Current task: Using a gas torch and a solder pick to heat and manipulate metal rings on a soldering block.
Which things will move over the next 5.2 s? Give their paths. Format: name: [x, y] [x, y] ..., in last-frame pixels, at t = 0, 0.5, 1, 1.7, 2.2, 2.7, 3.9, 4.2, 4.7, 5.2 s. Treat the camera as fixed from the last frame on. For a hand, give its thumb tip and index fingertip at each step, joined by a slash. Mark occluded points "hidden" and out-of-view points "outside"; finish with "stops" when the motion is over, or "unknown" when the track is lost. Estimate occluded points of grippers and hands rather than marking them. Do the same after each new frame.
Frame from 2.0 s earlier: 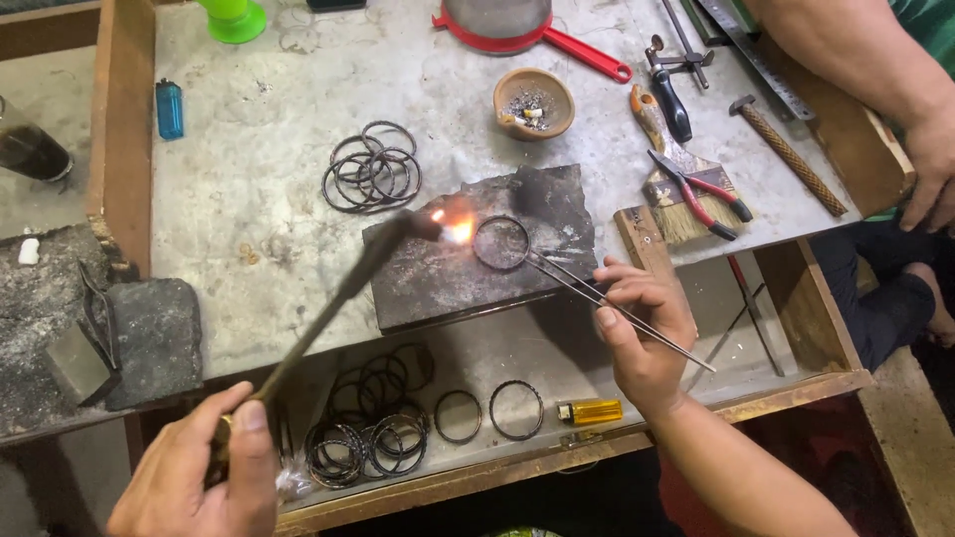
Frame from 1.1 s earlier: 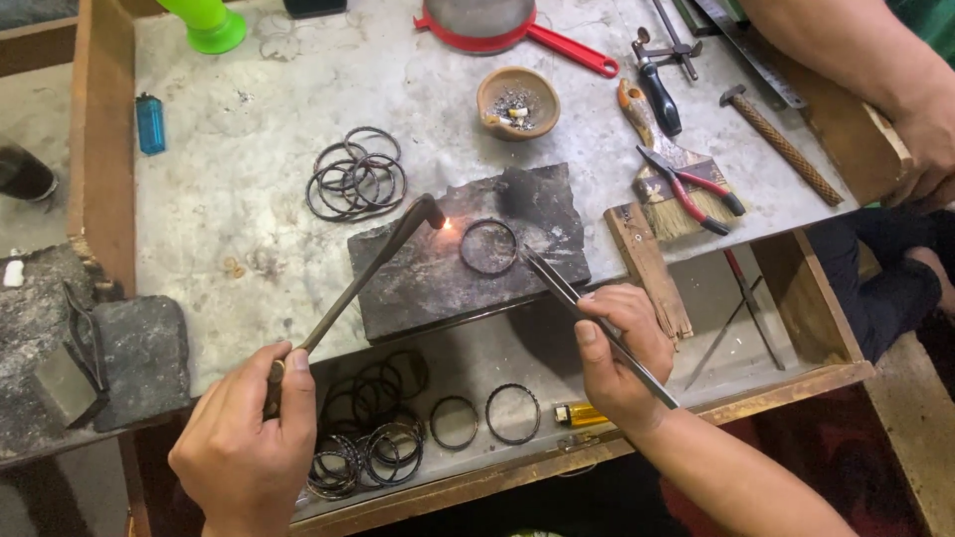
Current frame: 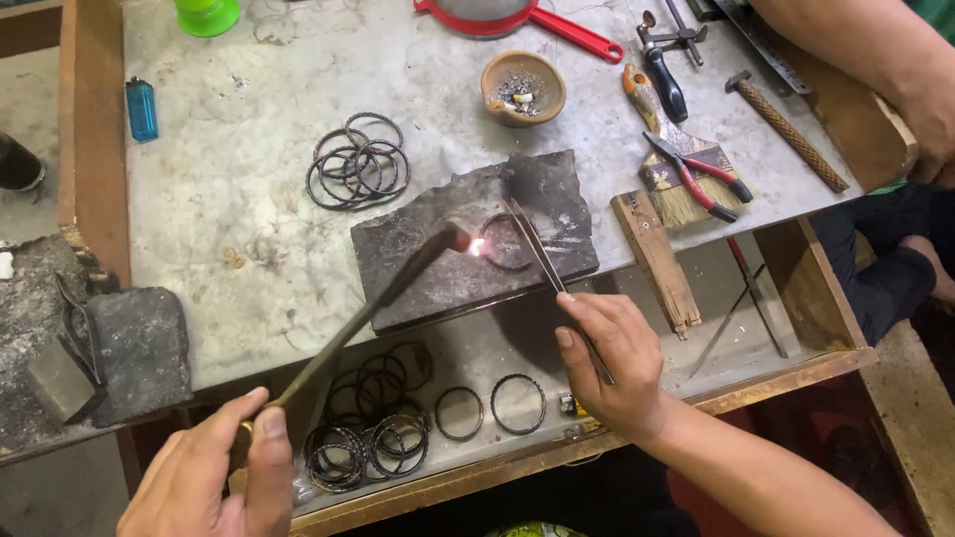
gas torch: [354, 327] [376, 320] [341, 317] [435, 337] [343, 355] [400, 354] [386, 354] [371, 390] [364, 368] [366, 297]
long metal tweezers: [560, 289] [539, 291] [537, 289] [533, 289] [532, 287] [532, 287] [550, 287] [644, 301] [616, 311] [634, 309]
left hand: [270, 414]/[266, 390] [285, 410]/[273, 383] [257, 411]/[241, 387] [333, 422]/[316, 394] [254, 456]/[243, 434] [309, 447]/[295, 418] [319, 442]/[306, 419] [310, 458]/[307, 439] [289, 459]/[285, 434] [297, 365]/[295, 360]
right hand: [566, 332]/[565, 302] [539, 328]/[544, 298] [549, 318]/[539, 299] [545, 322]/[534, 299] [547, 320]/[536, 298] [546, 321]/[533, 301] [557, 325]/[556, 301] [650, 349]/[674, 366] [623, 352]/[655, 332] [646, 358]/[644, 335]

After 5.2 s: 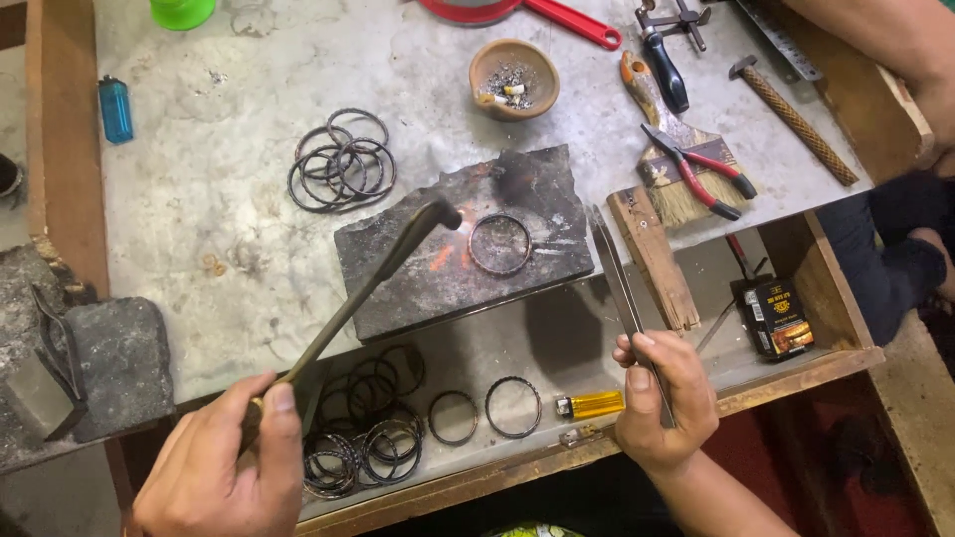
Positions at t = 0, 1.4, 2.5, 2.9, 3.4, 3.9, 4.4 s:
gas torch: [346, 310] [372, 356] [403, 369] [339, 360] [421, 305] [352, 323] [412, 317]
long metal tweezers: [630, 316] [638, 341] stops
left hand: [273, 385]/[272, 378] [303, 447]/[291, 413] [327, 448]/[321, 419] [264, 459]/[259, 424] [349, 362]/[343, 362] [282, 410]/[275, 388] [339, 378]/[332, 371]

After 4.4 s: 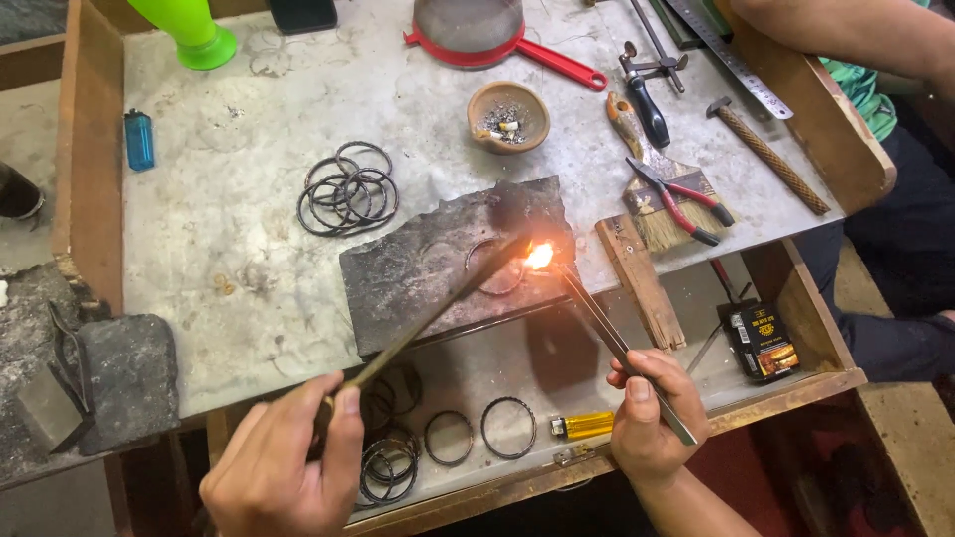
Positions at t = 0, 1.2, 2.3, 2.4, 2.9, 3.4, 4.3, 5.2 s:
gas torch: [413, 330] [389, 374] [354, 373] [337, 362] [391, 308] [286, 314] [119, 289] [178, 288]
long metal tweezers: [627, 357] [626, 356] [629, 356] [627, 356] [626, 353] [613, 340] [446, 214] [500, 438]
left hand: [345, 385]/[337, 380] [314, 454]/[309, 427] [289, 452]/[286, 425] [278, 445]/[271, 417] [325, 364]/[320, 353] [226, 402]/[221, 382] [95, 419]/[109, 404] [141, 407]/[154, 391]
right hand: [638, 382]/[635, 359] [639, 381]/[636, 359] [641, 379]/[639, 357] [641, 381]/[638, 358] [641, 382]/[636, 358] [605, 351]/[614, 331] [423, 216]/[419, 206] [485, 448]/[486, 432]

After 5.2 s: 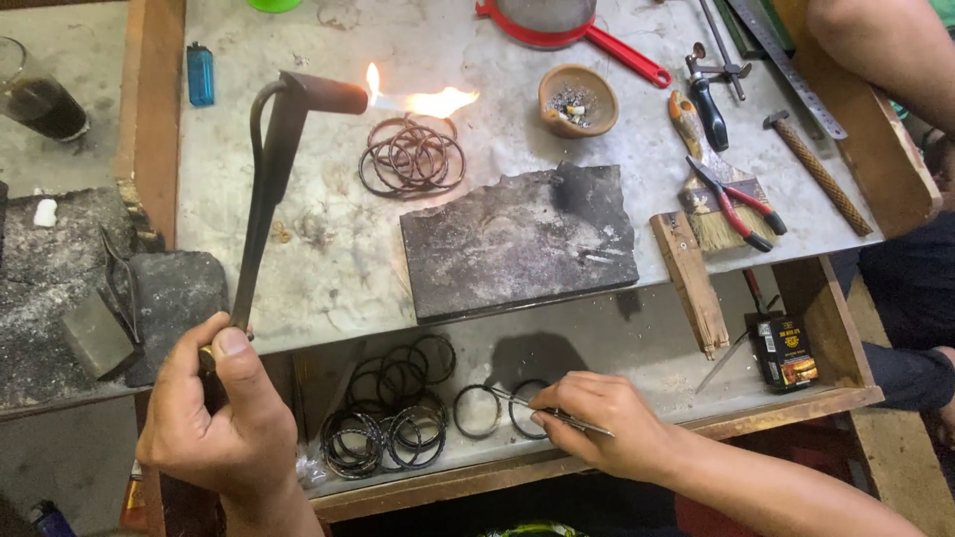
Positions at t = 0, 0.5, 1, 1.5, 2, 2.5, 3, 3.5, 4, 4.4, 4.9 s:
gas torch: [260, 224] [339, 294] [425, 296] [410, 317] [378, 316] [431, 283] [372, 284] [430, 309] [420, 271] [383, 281] [387, 334]
long metal tweezers: [549, 412] [623, 261] [639, 318] [633, 363] [605, 340] [594, 356] [593, 347] [578, 374] stops
dark metal ring: [476, 410] [505, 242] stops
left hand: [221, 337]/[223, 325] [275, 368]/[272, 349] [356, 359]/[348, 346] [343, 379]/[338, 357] [324, 379]/[314, 365] [371, 334]/[360, 326] [307, 341]/[306, 332] [360, 362]/[351, 346] [356, 327]/[346, 316] [317, 344]/[309, 334] [321, 408]/[313, 378]
right hand: [534, 419]/[535, 405] [605, 263]/[605, 252] [630, 324]/[628, 319] [618, 368]/[629, 358] [584, 344]/[600, 336] [572, 356]/[587, 349] [576, 352]/[591, 345] [563, 382]/[577, 369] [562, 379]/[576, 368] [565, 379]/[579, 369] [574, 384]/[584, 371]

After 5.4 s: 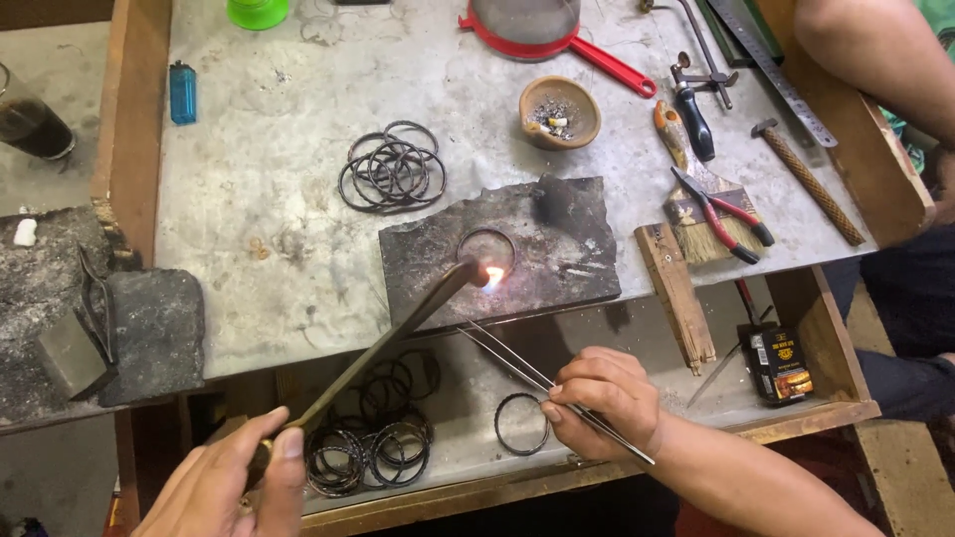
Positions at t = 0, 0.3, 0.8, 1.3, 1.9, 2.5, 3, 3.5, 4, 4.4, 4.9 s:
gas torch: [363, 361] [333, 359] [342, 359] [362, 359] [322, 320] [329, 333] [352, 295] [381, 288] [338, 331] [391, 344] [394, 299]
long metal tweezers: [557, 392] [558, 388] [560, 388] [569, 377] [565, 384] [576, 390] [576, 391] [583, 387] [585, 385] [620, 359] [613, 356]
left hand: [289, 433]/[286, 407] [253, 447]/[251, 421] [263, 445]/[261, 415] [278, 438]/[279, 409] [249, 387]/[245, 379] [255, 402]/[256, 387] [280, 359]/[274, 351] [311, 349]/[303, 338] [269, 411]/[264, 384] [315, 407]/[311, 394] [330, 353]/[323, 344]
right hand: [546, 404]/[556, 392] [549, 403]/[558, 388] [552, 401]/[561, 389] [560, 390]/[572, 380] [558, 396]/[567, 384] [568, 403]/[578, 391] [569, 402]/[580, 391] [573, 396]/[584, 387] [577, 394]/[587, 385] [616, 370]/[627, 360] [611, 370]/[622, 360]

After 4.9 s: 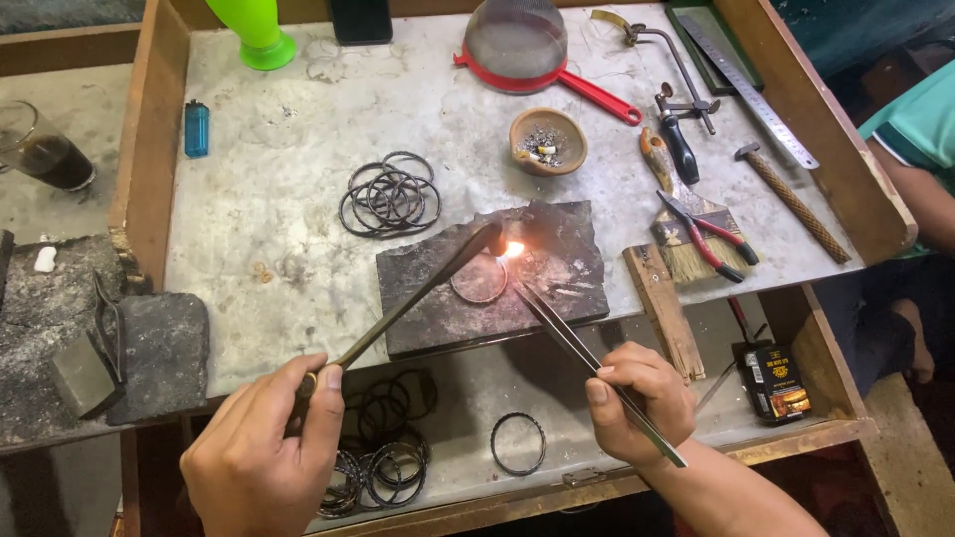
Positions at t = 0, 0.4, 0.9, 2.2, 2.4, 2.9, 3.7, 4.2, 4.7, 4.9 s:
gas torch: [389, 319] [367, 305] [340, 342] [297, 361] [319, 351] [353, 341] [279, 368] [333, 362] [401, 356] [403, 365]
long metal tweezers: [600, 373] [598, 374] [594, 373] [610, 360] [586, 384] [517, 406] [539, 344] [630, 323] [624, 367] [624, 373]
dark metal ring: [479, 277] [479, 277] [479, 277] [479, 277] [479, 277] [479, 277] [475, 282] [506, 274] stops
left hand: [328, 370]/[321, 362] [302, 361]/[298, 352] [271, 406]/[268, 397] [240, 463]/[231, 430] [271, 452]/[247, 425] [306, 427]/[277, 415] [210, 467]/[206, 445] [260, 450]/[250, 418] [332, 417]/[321, 389] [342, 426]/[331, 394]
right hand: [598, 387]/[609, 376] [595, 385]/[606, 377] [586, 375]/[597, 362] [608, 368]/[612, 354] [587, 395]/[580, 371] [519, 424]/[498, 395] [527, 348]/[522, 331] [622, 317]/[612, 306] [610, 366]/[612, 356] [606, 370]/[611, 364]

